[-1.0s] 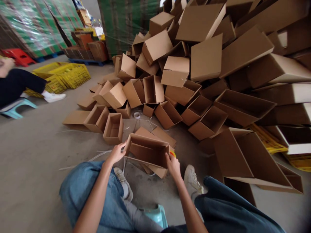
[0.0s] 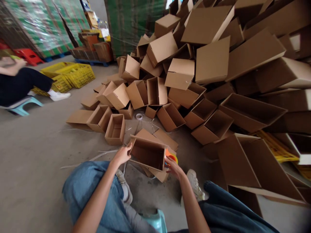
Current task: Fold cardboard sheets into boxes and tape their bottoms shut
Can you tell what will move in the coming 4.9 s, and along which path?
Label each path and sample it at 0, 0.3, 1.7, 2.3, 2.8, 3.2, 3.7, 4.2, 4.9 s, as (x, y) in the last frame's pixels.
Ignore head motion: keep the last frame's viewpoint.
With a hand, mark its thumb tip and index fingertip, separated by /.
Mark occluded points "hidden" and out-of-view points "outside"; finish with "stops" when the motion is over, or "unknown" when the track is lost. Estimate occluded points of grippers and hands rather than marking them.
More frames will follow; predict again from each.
left hand: (130, 155)/(133, 144) (134, 147)/(133, 146) (134, 149)/(133, 150) (134, 150)/(134, 148) (135, 150)/(134, 148) (134, 151)/(133, 149) (135, 150)/(133, 147) (135, 148)/(135, 149) (135, 152)/(135, 150)

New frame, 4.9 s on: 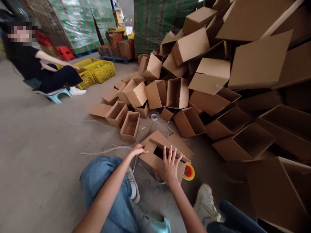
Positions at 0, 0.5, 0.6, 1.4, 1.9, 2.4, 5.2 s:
right hand: (158, 163)/(165, 147) (158, 164)/(165, 149) (159, 163)/(166, 150) (159, 168)/(161, 157) (164, 159)/(160, 161) (161, 157)/(159, 152) (180, 166)/(183, 170)

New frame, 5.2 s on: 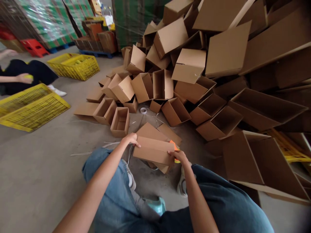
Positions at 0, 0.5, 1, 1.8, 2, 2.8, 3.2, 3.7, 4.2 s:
left hand: (140, 148)/(134, 145) (140, 148)/(134, 146) (140, 148)/(134, 145) (144, 135)/(140, 137) (143, 135)/(139, 135) (143, 137)/(138, 137) (143, 137)/(138, 136) (143, 138)/(138, 138) (140, 142)/(135, 140)
right hand: (169, 151)/(172, 154) (169, 152)/(172, 152) (169, 152)/(171, 154) (172, 147)/(172, 150) (171, 148)/(172, 148) stops

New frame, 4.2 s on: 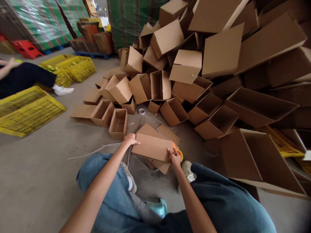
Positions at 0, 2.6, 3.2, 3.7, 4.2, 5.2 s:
small brown cardboard box: (153, 148) (154, 148) (154, 148) (158, 148) (162, 148) (161, 154)
orange and blue tape dispenser: (178, 153) (178, 153) (178, 153) (177, 151) (187, 139) (199, 149)
left hand: (140, 144)/(134, 141) (146, 143)/(136, 140) (146, 142)/(136, 138) unknown
right hand: (169, 148)/(171, 147) (165, 148)/(169, 145) (175, 154)/(172, 156) (171, 157)/(171, 153) (187, 137)/(189, 140) (211, 134)/(202, 138)

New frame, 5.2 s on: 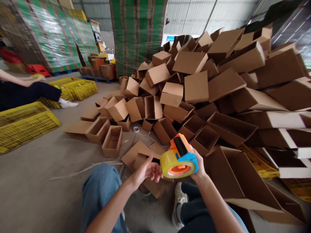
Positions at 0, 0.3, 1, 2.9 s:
orange and blue tape dispenser: (179, 158) (179, 160) (180, 164) (178, 173)
left hand: (151, 154)/(159, 176) (153, 159)/(160, 181) (157, 168)/(161, 184) (155, 169)/(147, 181)

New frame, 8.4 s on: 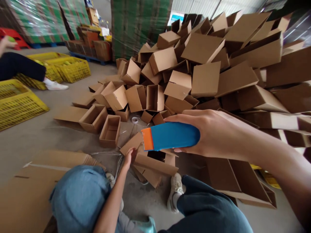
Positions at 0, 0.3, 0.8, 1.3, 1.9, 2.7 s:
orange and blue tape dispenser: (170, 137) (160, 136) (153, 139) (148, 138) (147, 131) (143, 132)
left hand: (135, 148)/(136, 146) (140, 153)/(140, 146) (144, 155)/(140, 146) (144, 153)/(140, 143) (144, 153)/(142, 143) (143, 151)/(142, 145)
right hand: (179, 143)/(164, 121) (169, 143)/(157, 121) (163, 147)/(150, 123) (159, 145)/(144, 122) (157, 139)/(143, 117) (154, 137)/(139, 116)

